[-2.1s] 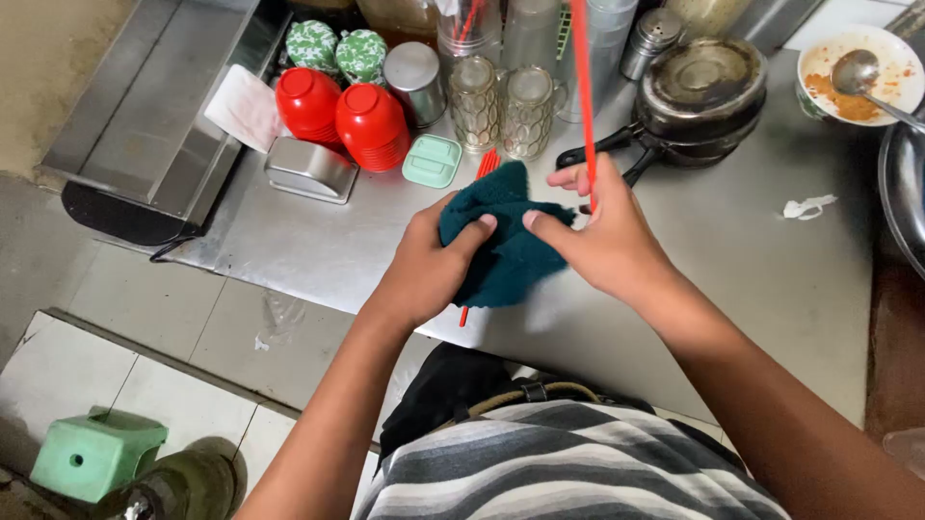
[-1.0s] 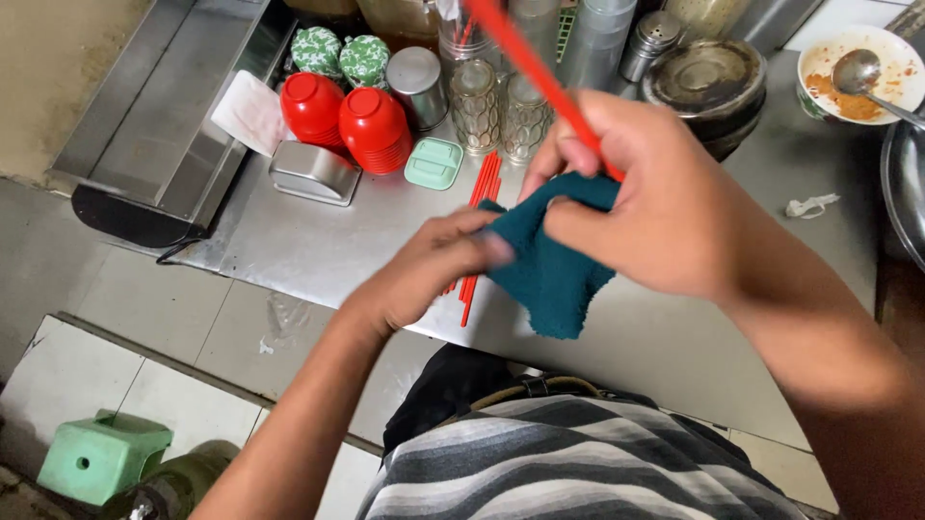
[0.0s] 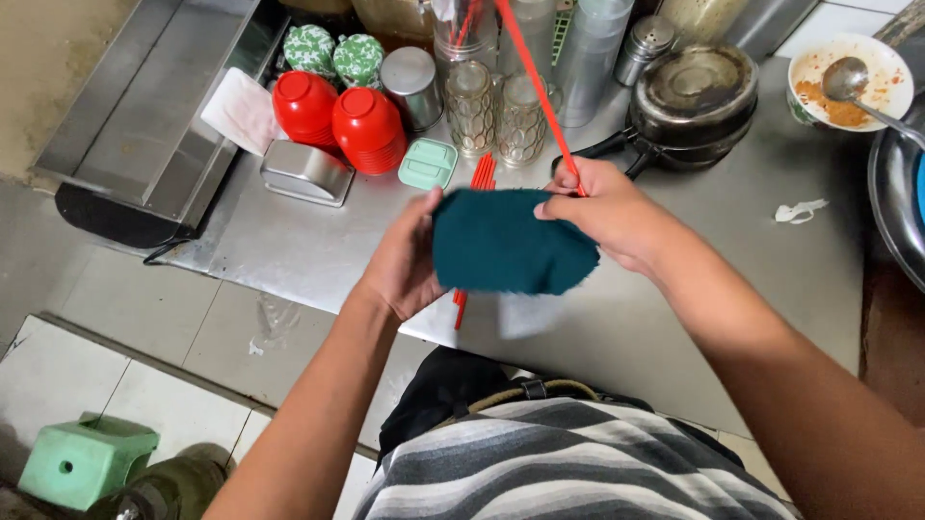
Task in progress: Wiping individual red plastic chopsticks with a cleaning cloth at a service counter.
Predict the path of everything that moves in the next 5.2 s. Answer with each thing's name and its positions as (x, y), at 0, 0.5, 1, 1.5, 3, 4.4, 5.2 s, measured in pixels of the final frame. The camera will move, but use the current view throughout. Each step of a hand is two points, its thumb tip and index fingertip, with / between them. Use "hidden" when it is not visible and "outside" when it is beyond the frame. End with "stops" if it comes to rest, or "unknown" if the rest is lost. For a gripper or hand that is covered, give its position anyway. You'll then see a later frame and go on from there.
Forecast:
dark teal cleaning cloth: (512, 241) (462, 236) (459, 197) (411, 163) (301, 218) (408, 287) (297, 274)
red plastic chopstick: (539, 90) (473, 136) (421, 178) (398, 193) (302, 245) (382, 271) (295, 243)
left hand: (436, 187)/(481, 206) (440, 217)/(460, 217) (434, 190)/(464, 205) (375, 148)/(404, 153) (269, 207)/(290, 200) (398, 252)/(401, 252) (284, 239)/(298, 250)
right hand: (540, 215)/(562, 197) (523, 196)/(528, 212) (462, 229)/(464, 239) (423, 227)/(428, 264) (360, 248)/(364, 271) (371, 215)/(378, 233) (312, 187)/(312, 195)

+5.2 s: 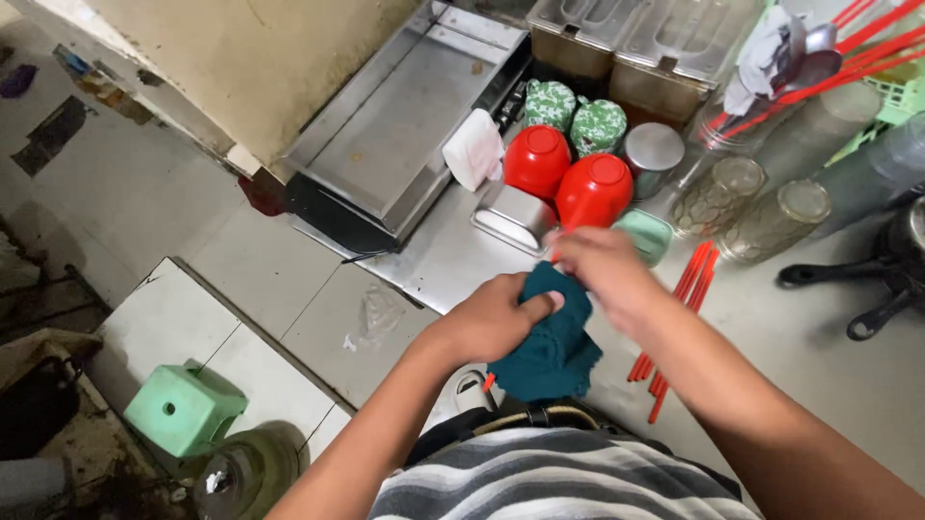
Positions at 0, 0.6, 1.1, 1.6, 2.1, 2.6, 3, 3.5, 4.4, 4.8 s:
dark teal cleaning cloth: (549, 339) (532, 341) (579, 295) (677, 353) (764, 366) (751, 347) (729, 336) (679, 290) (701, 329) (787, 384)
red plastic chopstick: (535, 300) (660, 212) (607, 215) (668, 318) (729, 341) (684, 311) (705, 334) (726, 350) (848, 390) (791, 394)
left hand: (555, 303)/(544, 311) (551, 308)/(554, 310) (504, 246)/(591, 254) (604, 301)/(664, 308) (747, 350)/(799, 360) (731, 335)/(746, 331) (705, 317)/(736, 329) (650, 273)/(670, 277) (695, 320)/(693, 307) (819, 392)/(789, 363)
right hand: (555, 246)/(550, 252) (673, 183)/(645, 200) (632, 265)/(608, 230) (736, 366)/(707, 336) (780, 393)/(779, 374) (762, 401)/(762, 412) (778, 395)/(780, 433) (816, 417)/(829, 462) (903, 234)/(922, 251) (833, 259)/(812, 278)

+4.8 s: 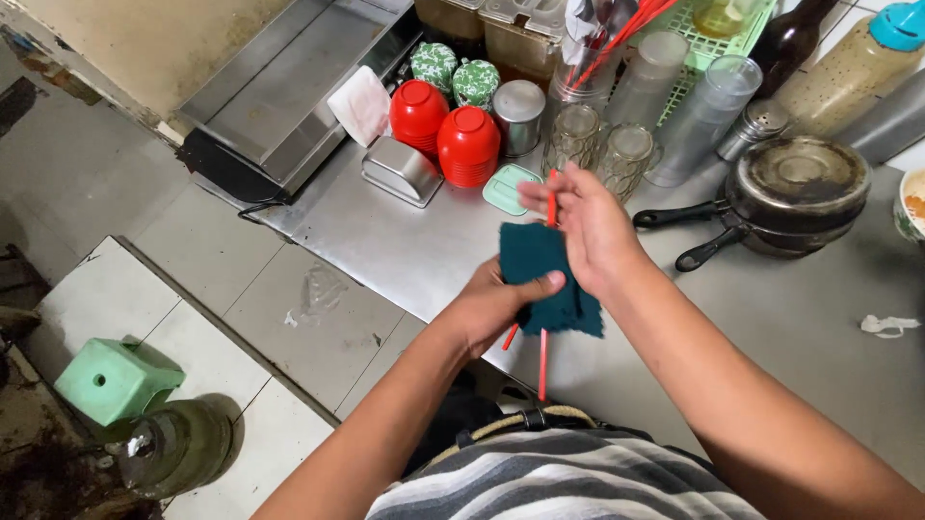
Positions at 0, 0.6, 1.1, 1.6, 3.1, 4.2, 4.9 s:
dark teal cleaning cloth: (546, 279) (497, 218) (466, 197) (439, 176) (492, 202) (486, 284) (442, 268)
red plastic chopstick: (548, 286) (499, 220) (471, 215) (445, 195) outside hidden hidden
left hand: (557, 279)/(558, 266) (503, 205)/(501, 197) (469, 183)/(478, 183) (436, 164)/(449, 161) (484, 174)/(497, 193) (470, 252)/(476, 266) (418, 251)/(431, 257)
right hand: (569, 166)/(558, 184) (535, 269)/(536, 296) (504, 247)/(502, 262) (486, 231)/(481, 267) outside (531, 247)/(532, 261) (524, 261)/(542, 269)

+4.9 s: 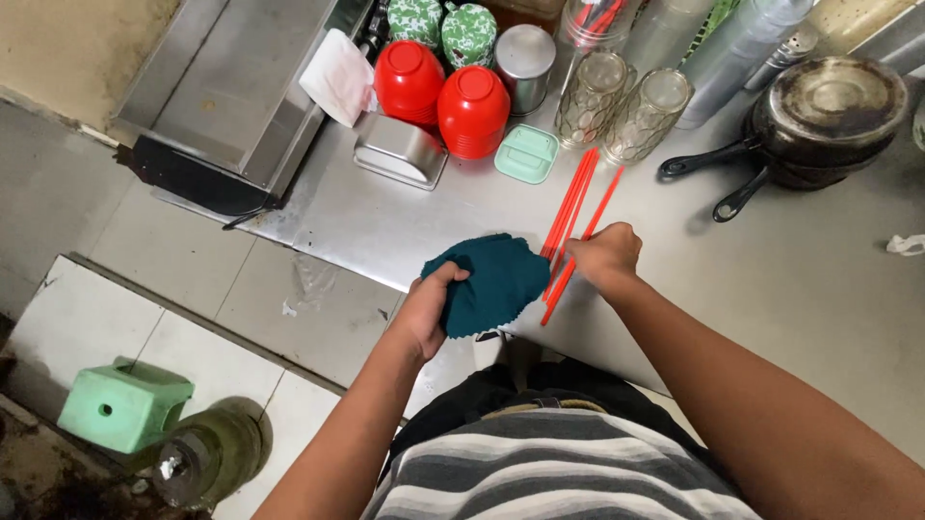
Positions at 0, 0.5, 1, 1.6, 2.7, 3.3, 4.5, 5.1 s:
dark teal cleaning cloth: (490, 283) (538, 278) (609, 241) (639, 239) (664, 282) (711, 333) (784, 251) (712, 252)
red plastic chopstick: (564, 231) (560, 264) (576, 239) (633, 215) (632, 203) (556, 227) (641, 246) (647, 264)
left hand: (462, 271)/(472, 268) (516, 251)/(543, 254) (577, 206)/(596, 222) (642, 210)/(634, 183) (611, 175)/(625, 179) (524, 174)/(534, 176) (699, 236)/(653, 248) (657, 262)/(644, 285)
right hand: (568, 247)/(588, 252) (558, 248)/(555, 229) (720, 212)/(636, 219) (651, 235)/(617, 227) (678, 254)/(644, 264) (711, 332)/(678, 317) outside/(829, 209) (693, 292)/(677, 239)

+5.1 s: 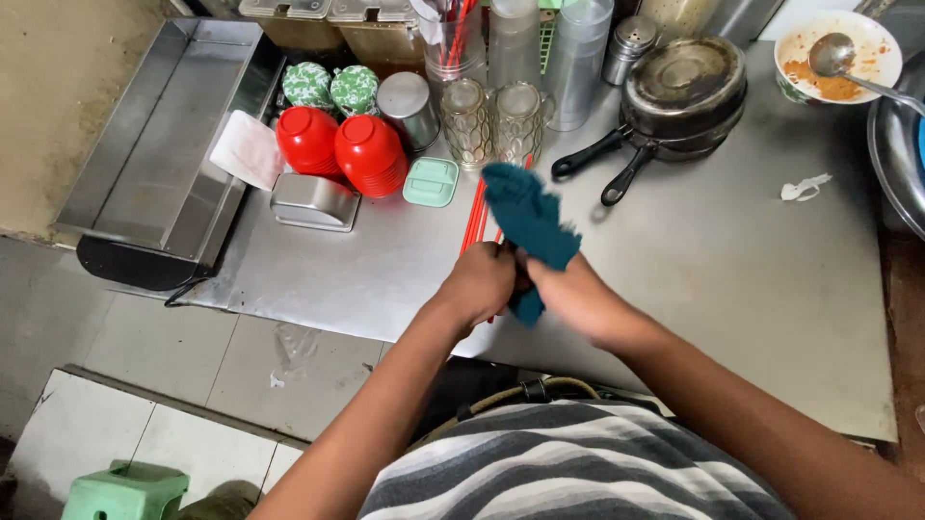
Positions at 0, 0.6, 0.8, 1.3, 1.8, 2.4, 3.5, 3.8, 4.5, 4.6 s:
dark teal cleaning cloth: (529, 228) (491, 230) (501, 206) (529, 179) (440, 239) (496, 184) (435, 228) (482, 226) (428, 249) (452, 220)
red plastic chopstick: (502, 253) (505, 220) (507, 215) (484, 226) (467, 226) (474, 236) (442, 238) (457, 201) (446, 223) (455, 222)
left hand: (517, 250)/(521, 275) (482, 262)/(481, 271) (490, 256)/(498, 281) (464, 281)/(480, 286) (447, 284)/(439, 298) (426, 276)/(439, 295) (420, 290)/(436, 285) (418, 259)/(430, 263) (419, 268)/(435, 285) (419, 259)/(438, 277)
right hand: (525, 265)/(499, 223) (498, 237)/(497, 247) (501, 217)/(508, 233) (522, 188)/(520, 188) (445, 248)/(443, 233) (510, 201)/(504, 192) (402, 234)/(443, 202) (470, 219)/(470, 215) (452, 283)/(414, 228) (456, 278)/(422, 219)

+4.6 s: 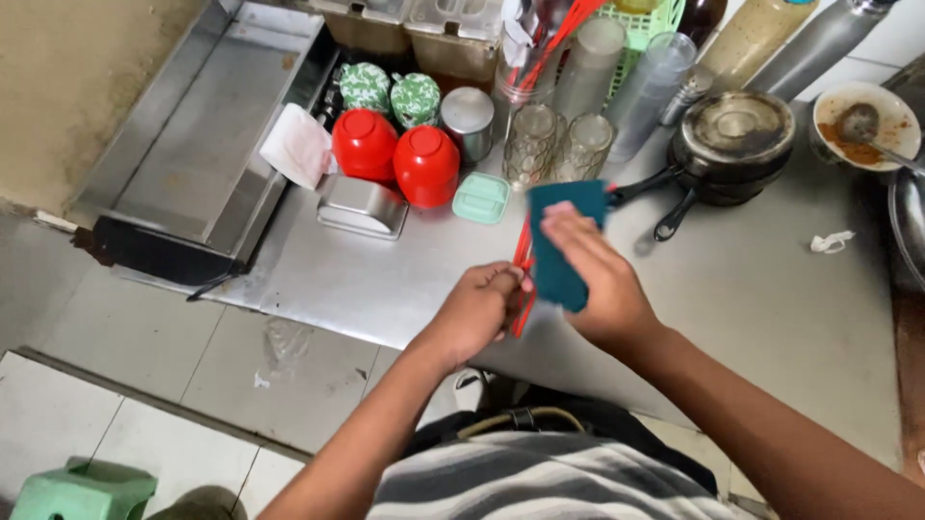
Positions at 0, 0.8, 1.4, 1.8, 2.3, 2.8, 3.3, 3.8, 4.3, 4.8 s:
dark teal cleaning cloth: (567, 238) (506, 267) (514, 268) (511, 285) (549, 254) (510, 255) (545, 305) (612, 327) (587, 267) (638, 261)
red plastic chopstick: (564, 240) (516, 238) (505, 270) (508, 282) (524, 278) (534, 224) (506, 245) (572, 319) (571, 267) (619, 271)
left hand: (515, 274)/(531, 293) (487, 278)/(504, 294) (483, 298)/(478, 306) (488, 302)/(482, 319) (491, 312)/(490, 327) (506, 280)/(508, 298) (487, 230)/(455, 237) (516, 313)/(487, 325) (544, 287)/(554, 299) (576, 293)/(583, 315)
right hand: (559, 296)/(537, 234) (505, 314)/(495, 243) (517, 320)/(501, 247) (506, 334)/(495, 260) (526, 281)/(530, 244) (531, 229)/(513, 232) (517, 258)/(537, 275) (587, 335)/(599, 318) (574, 327)/(558, 263) (620, 321)/(612, 253)

